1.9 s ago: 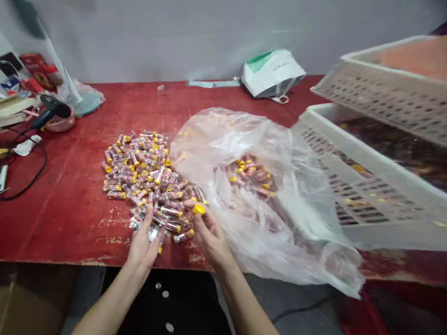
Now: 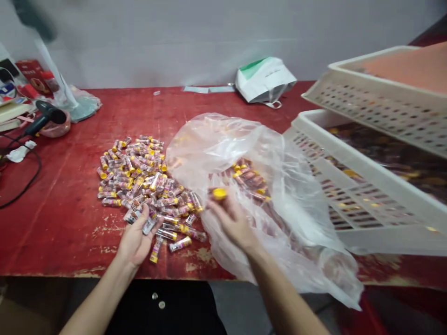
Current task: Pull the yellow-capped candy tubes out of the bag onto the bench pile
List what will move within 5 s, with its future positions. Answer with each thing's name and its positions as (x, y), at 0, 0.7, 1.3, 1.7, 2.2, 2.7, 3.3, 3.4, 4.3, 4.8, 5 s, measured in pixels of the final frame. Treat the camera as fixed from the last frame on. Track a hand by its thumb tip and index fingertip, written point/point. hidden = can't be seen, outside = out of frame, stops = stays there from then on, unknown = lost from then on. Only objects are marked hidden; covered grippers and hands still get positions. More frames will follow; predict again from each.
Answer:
stack of small sticker labels: (142, 221) (133, 228) (140, 238) (137, 238) (140, 242) (140, 241) (144, 243) (144, 244) (142, 233) (139, 240) (141, 244)
yellow-capped candy tube: (219, 195) (192, 221) (178, 237) (174, 251) (177, 244) (180, 250) (167, 246) (165, 244) hidden hidden hidden
yellow-capped candy tube: hidden hidden hidden hidden hidden hidden hidden hidden (241, 172) (176, 226) (194, 224)
left hand: (149, 207)/(148, 203) (141, 214)/(138, 212) (154, 226)/(147, 218) (151, 224)/(147, 223) (150, 224)/(147, 221) (149, 222)/(151, 225) (158, 235)/(157, 232) (159, 236)/(158, 233) (154, 216)/(150, 214) (148, 220)/(146, 220) (145, 220)/(147, 222)
right hand: (208, 198)/(205, 191) (185, 225)/(181, 212) (184, 249)/(195, 242) (185, 266)/(185, 255) (187, 259)/(192, 247) (189, 263)/(190, 253) (180, 256)/(172, 247) (180, 251)/(175, 247) (232, 180)/(230, 178) (164, 221)/(166, 215) (190, 232)/(181, 220)

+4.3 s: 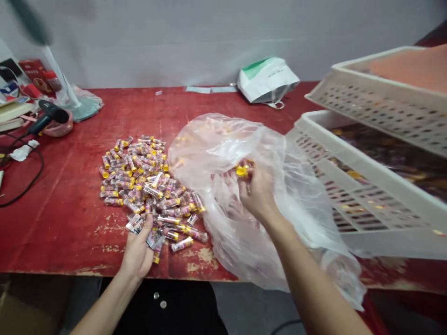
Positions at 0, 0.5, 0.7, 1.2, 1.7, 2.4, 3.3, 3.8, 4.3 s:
stack of small sticker labels: (144, 232) (140, 239) (142, 243) (148, 243) (142, 239) (150, 241) (140, 229) (143, 237) (144, 235)
yellow-capped candy tube: (243, 172) (178, 225) (195, 224) (182, 239) (176, 247) (173, 243) hidden hidden hidden
yellow-capped candy tube: hidden hidden hidden hidden hidden hidden (243, 167) (172, 226) (177, 231)
left hand: (156, 215)/(151, 213) (149, 219)/(147, 219) (147, 219)/(148, 221) (152, 218)/(156, 222) (152, 221)/(151, 218) (168, 235)/(164, 226) (149, 219)/(147, 216) (153, 220)/(151, 217) (153, 214)/(152, 213)
right hand: (234, 180)/(231, 178) (166, 220)/(167, 214) (192, 232)/(183, 219) (194, 249)/(198, 239) (192, 262)/(186, 244) (190, 256)/(181, 234) (241, 174)/(236, 174) (163, 222)/(164, 217) (180, 237)/(176, 217)

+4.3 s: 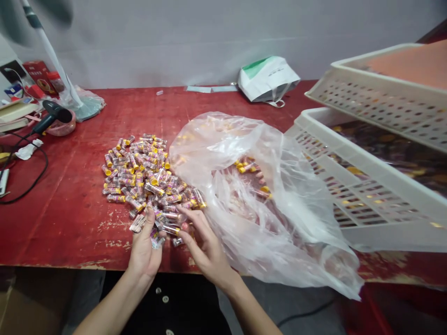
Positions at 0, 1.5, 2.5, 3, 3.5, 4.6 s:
stack of small sticker labels: (147, 229) (153, 231) (141, 219) (145, 233) (143, 240) (146, 240)
yellow-capped candy tube: (179, 224) (175, 232) (154, 184) hidden hidden hidden
yellow-capped candy tube: hidden hidden hidden (241, 164) (174, 241) (172, 244)
left hand: (156, 208)/(154, 208) (168, 218)/(170, 217) (149, 211)/(150, 202) (155, 221)/(152, 220) (155, 229)/(150, 233) (158, 228)/(157, 228)
right hand: (181, 230)/(178, 211) (187, 251)/(181, 233) (185, 191)/(181, 179) (241, 166)/(236, 164) (159, 236)/(161, 241) (187, 258)/(180, 238)

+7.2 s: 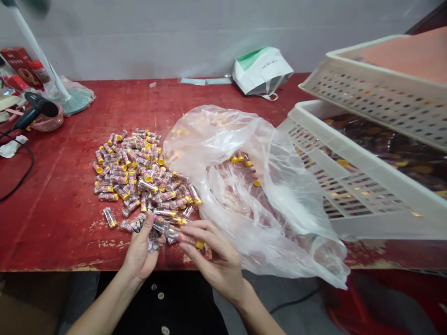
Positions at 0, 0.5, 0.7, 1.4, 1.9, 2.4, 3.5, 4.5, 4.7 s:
stack of small sticker labels: (147, 232) (151, 232) (150, 231) (152, 233) (156, 236) (155, 232) (159, 228) (143, 236) (144, 236)
yellow-capped candy tube: (184, 238) (189, 241) (197, 237) (179, 234) (176, 232) (180, 209) hidden hidden hidden
yellow-capped candy tube: hidden hidden hidden hidden hidden hidden (188, 225) (179, 237) (174, 239)
left hand: (154, 213)/(156, 215) (161, 214)/(162, 217) (159, 212)/(161, 216) (166, 222)/(163, 224) (175, 228)/(172, 232) (168, 219)/(167, 217) (163, 212)/(157, 202) (152, 216)/(154, 216) (153, 220)/(154, 219)
right hand: (183, 244)/(180, 230) (193, 243)/(191, 230) (198, 243)/(201, 234) (196, 251)/(185, 228) (190, 244)/(185, 232) (195, 217)/(191, 209) (174, 225)/(175, 218) (191, 250)/(190, 234) (189, 250)/(179, 227)

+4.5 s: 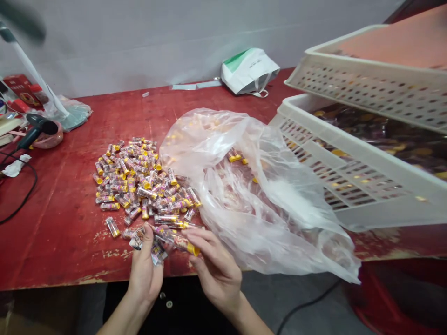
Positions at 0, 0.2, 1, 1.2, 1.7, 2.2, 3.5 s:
stack of small sticker labels: (145, 244) (146, 243) (154, 243) (157, 240) (149, 192) (152, 224) (145, 238)
yellow-capped candy tube: (179, 242) (175, 245) (171, 234) (172, 230) hidden hidden hidden
yellow-capped candy tube: hidden hidden hidden hidden hidden (229, 180) (177, 241)
left hand: (152, 223)/(155, 223) (153, 227)/(155, 226) (171, 232)/(167, 235) (175, 230)/(169, 233) (166, 189)/(160, 187) (157, 214)/(156, 208) (151, 218)/(153, 220)
right hand: (192, 254)/(188, 239) (190, 254)/(179, 232) (186, 245)/(180, 233) (187, 237)/(184, 229) (232, 156)/(224, 155) (209, 188)/(205, 188) (183, 250)/(172, 238)

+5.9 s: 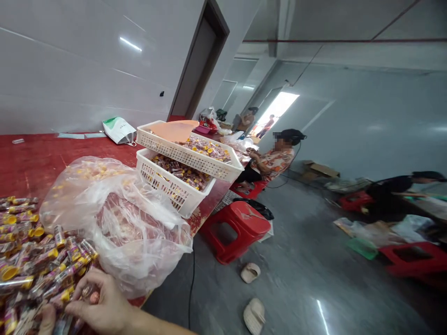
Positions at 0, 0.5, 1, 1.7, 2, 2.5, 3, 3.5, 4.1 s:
stack of small sticker labels: hidden (34, 334) outside outside outside outside outside outside (32, 321)
yellow-capped candy tube: (91, 297) (81, 298) (76, 334) (77, 310) (80, 318) (75, 329) (80, 324) (66, 330) (74, 267)
right hand: (51, 327)/(72, 305) (68, 311)/(67, 290) outside/(68, 329) (83, 316)/(76, 302) (89, 319)/(84, 313) (84, 332)/(77, 321) (92, 328)/(84, 309) (86, 329)/(68, 326) (87, 264)/(77, 260)

